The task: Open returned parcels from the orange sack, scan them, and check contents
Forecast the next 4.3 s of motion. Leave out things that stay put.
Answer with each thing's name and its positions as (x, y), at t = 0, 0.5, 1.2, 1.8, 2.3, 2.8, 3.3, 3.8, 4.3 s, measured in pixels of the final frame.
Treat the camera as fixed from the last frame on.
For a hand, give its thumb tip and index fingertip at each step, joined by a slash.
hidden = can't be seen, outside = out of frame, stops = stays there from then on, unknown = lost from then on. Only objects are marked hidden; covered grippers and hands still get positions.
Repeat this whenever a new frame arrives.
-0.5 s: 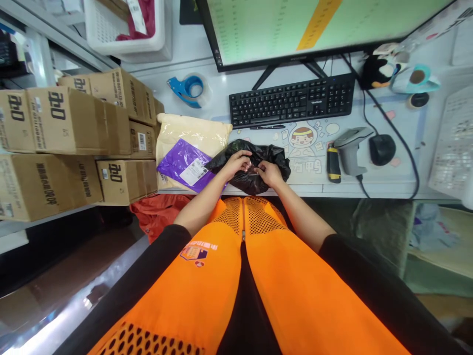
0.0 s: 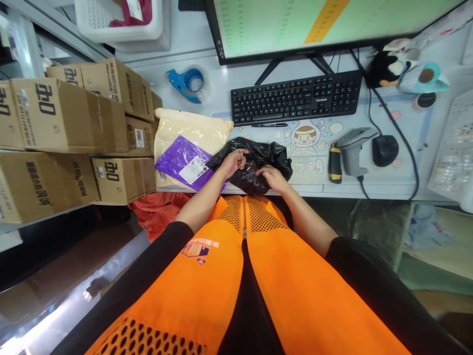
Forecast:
black plastic mailer parcel: (251, 165) (254, 164) (255, 164) (257, 167) (252, 176) (256, 164) (252, 161) (247, 161) (245, 160)
left hand: (243, 154)/(246, 153) (247, 160)/(248, 152) (248, 163)/(251, 157) (245, 158)/(261, 158) (247, 173)/(250, 172) (245, 167)/(246, 166) (257, 175)/(262, 159) (273, 185)/(271, 188) (261, 186)/(265, 168)
right hand: (262, 172)/(256, 177) (264, 171)/(273, 176) (264, 169)/(270, 173) (266, 176)/(270, 181) (269, 186)/(272, 189) (276, 164)/(273, 163) (280, 171)/(278, 171) (288, 189)/(279, 187) (284, 190)/(279, 184)

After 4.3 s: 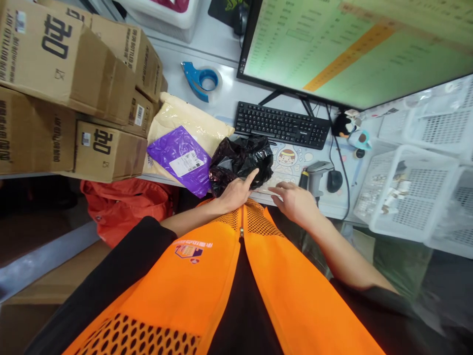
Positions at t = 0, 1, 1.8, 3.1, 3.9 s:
left hand: (252, 189)/(258, 175) (245, 187)/(250, 186) (245, 187)/(250, 187) (253, 192)/(254, 174) (249, 197)/(256, 199)
right hand: (272, 196)/(267, 190) (258, 195)/(254, 191) (258, 197)/(255, 198) (269, 185)/(267, 185) (255, 168)/(248, 168)

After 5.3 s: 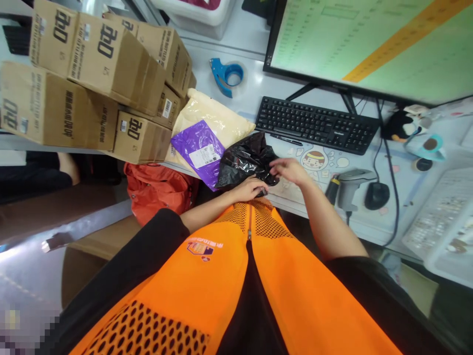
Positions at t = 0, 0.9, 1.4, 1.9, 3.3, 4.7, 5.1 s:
black plastic mailer parcel: (248, 164) (249, 171) (249, 172) (252, 176) (251, 176) (253, 181) (254, 181)
left hand: (261, 188)/(268, 192) (263, 185)/(264, 187) (268, 194)/(269, 195) (277, 183)/(279, 186) (259, 175)/(264, 168) (242, 163)/(244, 166) (253, 162)/(252, 167)
right hand: (269, 164)/(267, 162) (261, 184)/(252, 174) (262, 184)/(254, 176) (259, 185)/(255, 176) (267, 179)/(262, 170) (251, 177)/(250, 168) (250, 175)/(250, 176)

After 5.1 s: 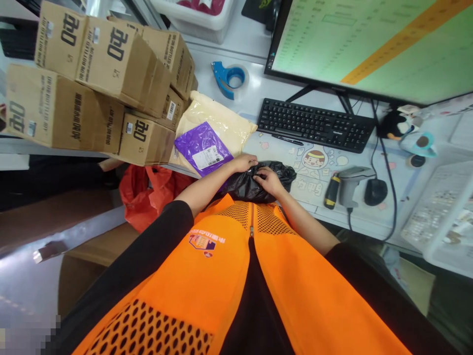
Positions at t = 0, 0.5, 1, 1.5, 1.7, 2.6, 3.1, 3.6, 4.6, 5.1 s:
blue tape dispenser: (228, 79) (228, 79) (228, 79) (228, 79) (228, 79) (228, 79) (228, 79) (228, 79) (275, 149) (290, 223)
left hand: (256, 163)/(255, 167) (256, 162)/(255, 163) (252, 147)/(252, 148) (261, 176)/(261, 164) (268, 180)/(270, 170) (270, 189)/(276, 181) (268, 192)/(271, 183) (265, 187)/(267, 170) (222, 147)/(232, 130) (268, 199)/(272, 205)
right hand: (254, 175)/(254, 176) (274, 175)/(272, 178) (266, 179)/(270, 171) (268, 190)/(266, 181) (257, 194)/(256, 182) (281, 192)/(275, 183) (268, 178)/(264, 168) (268, 175)/(264, 169) (278, 169)/(274, 150) (290, 244)/(295, 236)

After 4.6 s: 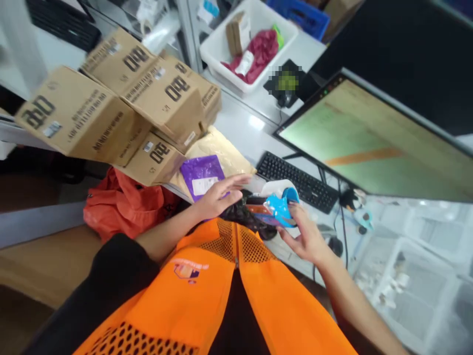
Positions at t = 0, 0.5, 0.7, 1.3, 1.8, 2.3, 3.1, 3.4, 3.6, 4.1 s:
blue tape dispenser: (277, 207) (277, 278) (280, 280) (268, 213) (256, 138) (247, 127) stops
strip of clear tape: hidden hidden hidden hidden (245, 200) (230, 201) (272, 231) (275, 213) (268, 206) (259, 208)
left hand: (242, 199)/(251, 186) (266, 253)/(267, 259) (264, 242)/(262, 245) (274, 242)/(277, 238) (241, 189)/(239, 192) (215, 177)/(214, 187) (265, 213)/(264, 212) (265, 202)/(265, 203) (258, 197)/(255, 203) (250, 208)/(246, 207)
right hand: (279, 227)/(279, 211) (276, 301)/(281, 293) (279, 299)/(287, 297) (266, 221)/(274, 226) (249, 137)/(256, 145) (237, 146)/(236, 139) (281, 236)/(280, 242) (288, 220)/(289, 224) (282, 210)/(280, 212) (271, 208)/(270, 208)

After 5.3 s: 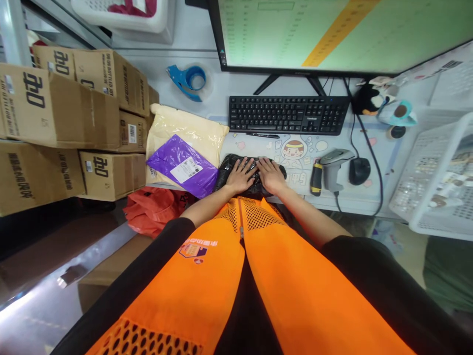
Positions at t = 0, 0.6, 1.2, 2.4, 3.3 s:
left hand: (254, 178)/(257, 166) (235, 165)/(230, 156) (226, 185)/(231, 187) (247, 173)/(249, 156) (220, 170)/(221, 165)
right hand: (263, 170)/(258, 160) (274, 178)/(279, 173) (283, 199)/(278, 193) (259, 178)/(263, 162) (259, 181)/(262, 178)

